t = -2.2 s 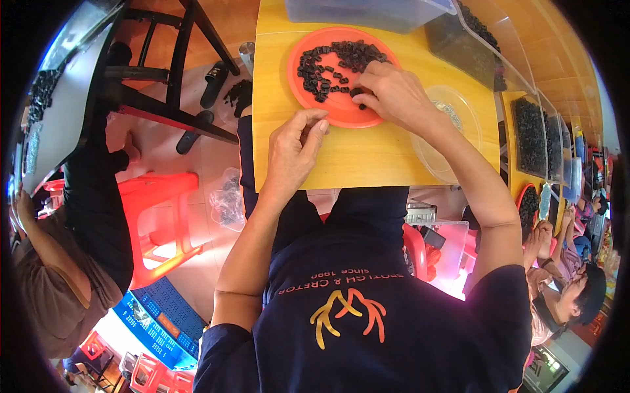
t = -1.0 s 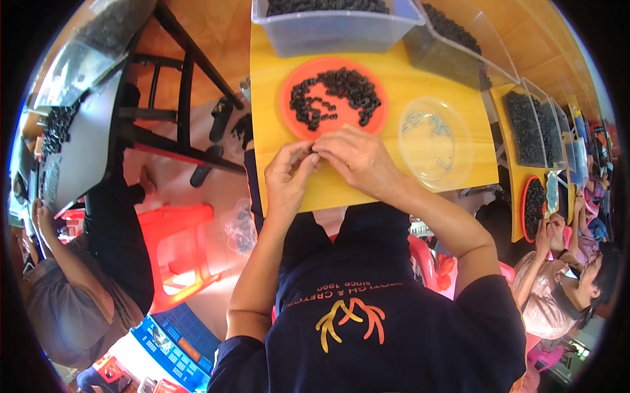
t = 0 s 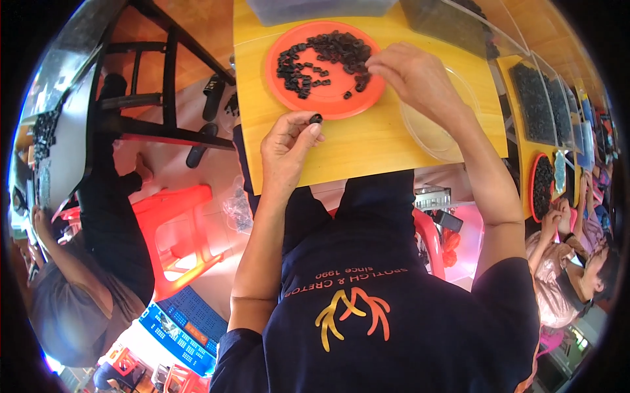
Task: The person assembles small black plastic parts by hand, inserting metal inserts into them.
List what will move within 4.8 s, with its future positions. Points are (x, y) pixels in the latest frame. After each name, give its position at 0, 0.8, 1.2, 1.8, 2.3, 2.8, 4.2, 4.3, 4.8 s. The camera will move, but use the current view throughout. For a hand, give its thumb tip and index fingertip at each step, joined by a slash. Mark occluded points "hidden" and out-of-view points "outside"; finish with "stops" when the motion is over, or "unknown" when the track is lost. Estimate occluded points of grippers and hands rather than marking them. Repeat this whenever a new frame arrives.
black plastic ring part: (315, 119) (313, 120) (313, 120) (318, 118) (331, 125) (333, 129) (325, 125) stops
small black plastic clip: (348, 95) (348, 95) (348, 95) (348, 95) hidden hidden hidden hidden (326, 119)
tiny metal insert: hidden hidden hidden hidden (339, 126) (337, 129) (327, 124) (324, 117) hidden
left hand: (316, 127)/(314, 115) (313, 126)/(311, 116) (313, 127)/(311, 115) (318, 125)/(317, 115) (329, 133)/(328, 122) (332, 135)/(331, 124) (325, 133)/(323, 124) (321, 126)/(320, 115) (322, 130)/(319, 119)
right hand: (377, 69)/(376, 63) (416, 100)/(414, 95) (410, 104)/(413, 99) (421, 98)/(413, 90) (347, 127)/(337, 108) (342, 127)/(328, 106) (350, 92)/(343, 86) (348, 84)/(342, 79) (330, 112)/(327, 112)

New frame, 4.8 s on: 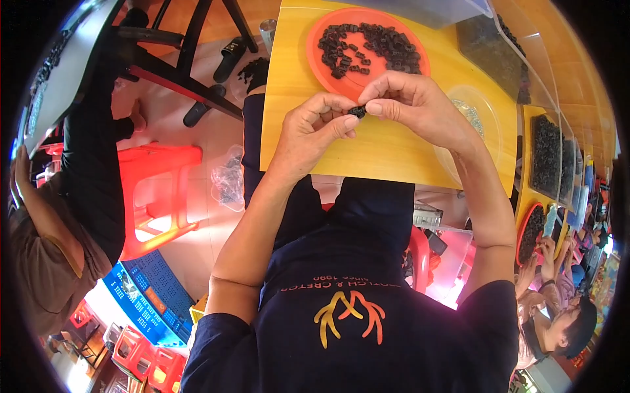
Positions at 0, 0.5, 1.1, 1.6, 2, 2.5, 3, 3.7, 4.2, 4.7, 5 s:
black plastic ring part: (354, 112) (353, 117) (364, 132) (372, 119) (378, 103) hidden hidden hidden hidden hidden hidden
black plastic ring part: hidden hidden hidden hidden hidden (397, 84) (393, 95) (378, 113) (347, 119) stops
small black plastic clip: (362, 109) (360, 117) (371, 132) (383, 120) hidden hidden hidden hidden hidden hidden hidden
left hand: (353, 119)/(353, 107) (354, 123)/(354, 113) (363, 135)/(363, 128) (378, 130)/(385, 108) (378, 121)/(386, 80) (342, 110)/(342, 91) (344, 115)/(347, 103) (373, 122)/(377, 103) (346, 127)/(348, 116) stops
right hand: (371, 103)/(365, 102) (369, 115)/(373, 113) (377, 134)/(387, 139) (399, 106)/(358, 116) (395, 95)/(362, 94) outside (403, 99)/(400, 90) (391, 113)/(381, 108) (466, 107)/(463, 102) (459, 121)/(463, 117) (455, 127)/(459, 124)

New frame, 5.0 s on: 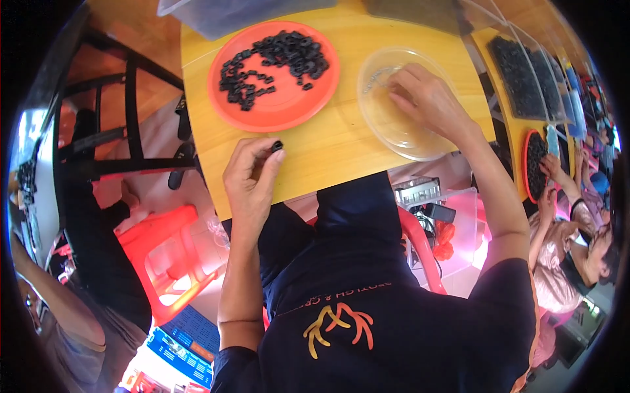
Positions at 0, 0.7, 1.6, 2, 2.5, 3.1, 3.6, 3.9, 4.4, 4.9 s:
black plastic ring part: (277, 146) (283, 148) (278, 150) (276, 148) (274, 143) (267, 141) (255, 147) (263, 143) (268, 146) (273, 149)
small black plastic clip: hidden hidden hidden hidden hidden (276, 127) (274, 151) (276, 142) (279, 128) (280, 144)
tiny metal insert: hidden (281, 144) (281, 147) (281, 143) (280, 139) (274, 137) (257, 141) (269, 138) (272, 143) hidden
left hand: (279, 153)/(274, 142) (288, 155)/(283, 145) (287, 154)/(281, 143) (285, 153)/(281, 142) (281, 150)/(276, 140) (272, 147)/(270, 135) (256, 154)/(257, 138) (268, 149)/(268, 134) (275, 149)/(272, 135) (279, 152)/(279, 140)
right hand: (396, 96)/(398, 91) (286, 137)/(284, 132) (287, 140)/(284, 135) (293, 152)/(287, 136) (283, 88)/(283, 80) (278, 121)/(277, 118) (278, 149)/(259, 142) (300, 131)/(275, 129) (284, 126)/(279, 119) (281, 138)/(280, 137)

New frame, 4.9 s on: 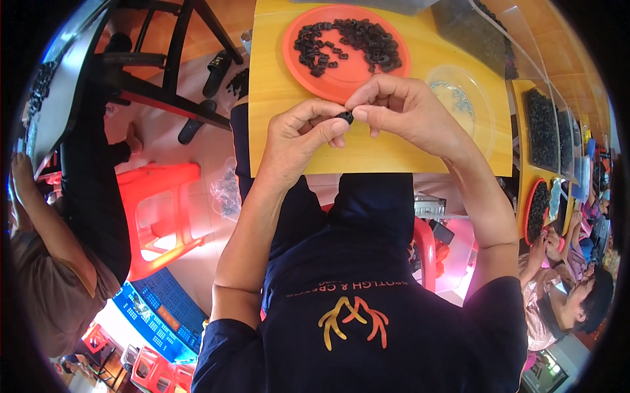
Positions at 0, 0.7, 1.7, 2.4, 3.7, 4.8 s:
black plastic ring part: (345, 117) (353, 125) (369, 129) (377, 106) hidden hidden
small black plastic clip: (351, 115) (360, 125) hidden hidden hidden hidden
left hand: (344, 123)/(345, 112) (348, 130)/(352, 117) (364, 131)/(369, 114) (362, 120)/(364, 84) (337, 124)/(339, 112) (334, 123)/(336, 98)
right hand: (358, 109)/(352, 109) (368, 123)/(376, 137) (385, 124)/(358, 137) (391, 107)/(364, 103) (378, 65)/(366, 51) (353, 119)/(346, 108)

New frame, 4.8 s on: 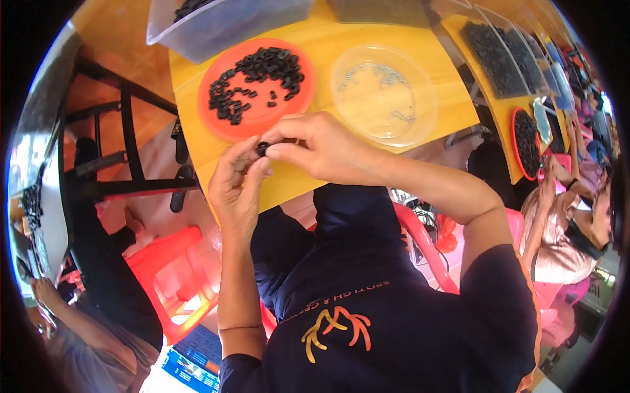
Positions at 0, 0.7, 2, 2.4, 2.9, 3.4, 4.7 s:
black plastic ring part: (263, 148) (263, 134) (295, 145) (275, 153) (264, 152) (262, 153) (270, 151)
tiny metal insert: hidden hidden (296, 144) (278, 152) (266, 150) (263, 151) hidden
left hand: (265, 161)/(255, 139) (261, 141)/(257, 128) (297, 153)/(294, 141) (276, 162)/(276, 151) (264, 161)/(261, 150) (261, 160)/(259, 150) (271, 154)/(271, 144)
right hand: (273, 152)/(268, 143) (364, 75)/(366, 75) (301, 136)/(299, 132) (288, 100)/(284, 94) (280, 97)/(278, 90) (278, 96)/(272, 90) (270, 141)/(275, 141)

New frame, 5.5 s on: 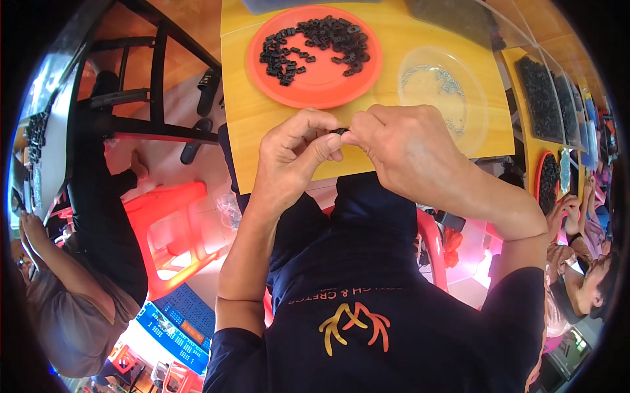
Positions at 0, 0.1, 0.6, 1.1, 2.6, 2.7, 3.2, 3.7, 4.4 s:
black plastic ring part: hidden hidden hidden hidden hidden hidden (336, 70) (325, 107) (308, 117)
left hand: (338, 136)/(338, 127) (338, 134)/(338, 125) (337, 124)/(339, 116) (339, 131)/(341, 124) (310, 118)/(307, 100) (311, 119)/(308, 100) (308, 114)/(307, 97) (328, 117)/(320, 98) (313, 124)/(308, 108)
right hand: (353, 140)/(369, 138) (352, 132)/(369, 132) (357, 122)/(372, 122) (355, 128)/(363, 124) (349, 38)/(348, 33) (355, 60)/(354, 53) (339, 77)/(339, 65) (342, 110)/(336, 102) (353, 95)/(351, 88)

